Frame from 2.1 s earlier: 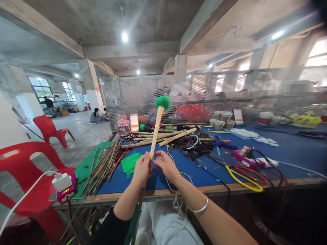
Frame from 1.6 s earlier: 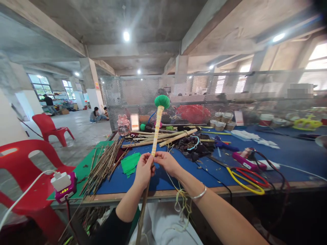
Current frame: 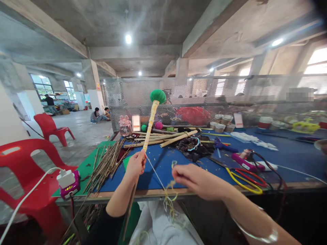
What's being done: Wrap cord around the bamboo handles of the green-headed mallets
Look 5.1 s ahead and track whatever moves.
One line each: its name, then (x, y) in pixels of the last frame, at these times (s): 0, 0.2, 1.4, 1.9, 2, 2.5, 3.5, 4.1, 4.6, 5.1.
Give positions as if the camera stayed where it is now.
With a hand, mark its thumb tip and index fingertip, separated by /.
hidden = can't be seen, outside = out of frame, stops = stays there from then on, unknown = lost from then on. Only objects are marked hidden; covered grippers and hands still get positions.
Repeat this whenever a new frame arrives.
green-headed bamboo mallet: (145, 150) (145, 150) (152, 156) (154, 155) stops
pale yellow cord: (169, 195) (166, 210) (170, 200) (170, 204) (171, 205) (171, 204) (171, 201) (171, 202) (171, 202) (173, 205)
left hand: (145, 149)/(145, 157) (147, 149)/(147, 158) (154, 157)/(153, 161) (160, 161)/(156, 163) (158, 161)/(159, 163) (158, 159)/(157, 157) (159, 161)/(157, 160) (158, 161)/(159, 163) stops
right hand: (179, 183)/(177, 188) (197, 230)/(189, 222) (153, 159)/(151, 159) (156, 158)/(153, 155) (156, 158)/(152, 156) (157, 157)/(154, 155) (156, 158)/(155, 156) stops

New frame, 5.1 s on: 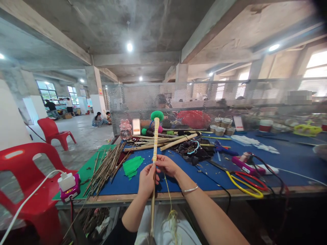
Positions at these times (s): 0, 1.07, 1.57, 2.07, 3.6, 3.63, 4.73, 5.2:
green-headed bamboo mallet: (155, 158) (157, 159) (156, 160) (159, 159) (158, 157) (158, 157) (148, 157) (156, 161)
pale yellow cord: (172, 210) (172, 208) (171, 210) (172, 209) (172, 202) (171, 202) (156, 204) (172, 201)

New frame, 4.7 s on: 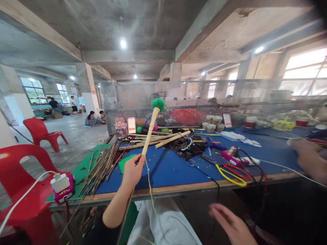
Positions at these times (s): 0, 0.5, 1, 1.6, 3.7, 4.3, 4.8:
green-headed bamboo mallet: (144, 154) (151, 158) (153, 153) (153, 155) (150, 157) (151, 156) (156, 153)
pale yellow cord: (152, 197) (166, 194) (171, 192) (172, 192) (178, 197) stops
left hand: (145, 156)/(146, 157) (152, 162)/(152, 160) (152, 157)/(153, 159) (155, 160)/(153, 163) (171, 176)/(174, 159) (152, 163)/(152, 167) (153, 159)/(154, 164)

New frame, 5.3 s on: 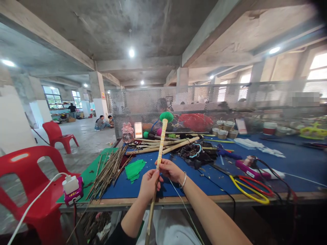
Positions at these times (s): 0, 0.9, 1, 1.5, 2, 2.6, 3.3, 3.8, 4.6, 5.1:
pale yellow cord: (184, 206) (186, 208) (185, 208) (185, 207) (185, 208) (185, 208) (185, 209) (185, 209) (187, 214) (187, 214)
left hand: (159, 169)/(161, 173) (164, 172)/(161, 176) (161, 170)/(161, 176) (163, 171)/(161, 175) (164, 172)/(160, 173) (162, 171)/(160, 173) (161, 171)/(154, 164) (160, 170)/(148, 162) (159, 169)/(160, 175) (160, 169)/(161, 176)

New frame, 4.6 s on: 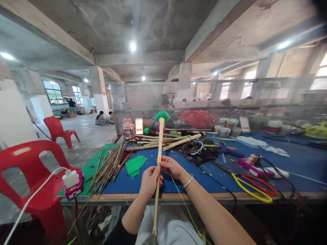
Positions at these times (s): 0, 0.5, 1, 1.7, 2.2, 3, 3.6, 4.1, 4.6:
left hand: (160, 166)/(161, 171) (161, 165)/(162, 172) (161, 167)/(161, 172) (162, 167)/(160, 168) (160, 166)/(153, 160) (163, 169)/(151, 159) (159, 165)/(152, 160) (160, 165)/(161, 170) (162, 169)/(161, 171)

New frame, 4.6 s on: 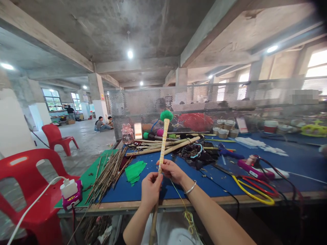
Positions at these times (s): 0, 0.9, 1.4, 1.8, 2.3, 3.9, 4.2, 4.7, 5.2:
pale yellow cord: (188, 214) (185, 212) (185, 210) (183, 209) stops
left hand: (162, 174)/(162, 176) (163, 174)/(161, 175) (164, 170)/(161, 178) (159, 169)/(159, 176) (161, 172)/(160, 176) (151, 162)/(148, 159) (162, 171)/(159, 174) (161, 170)/(158, 174) (162, 171)/(160, 176)

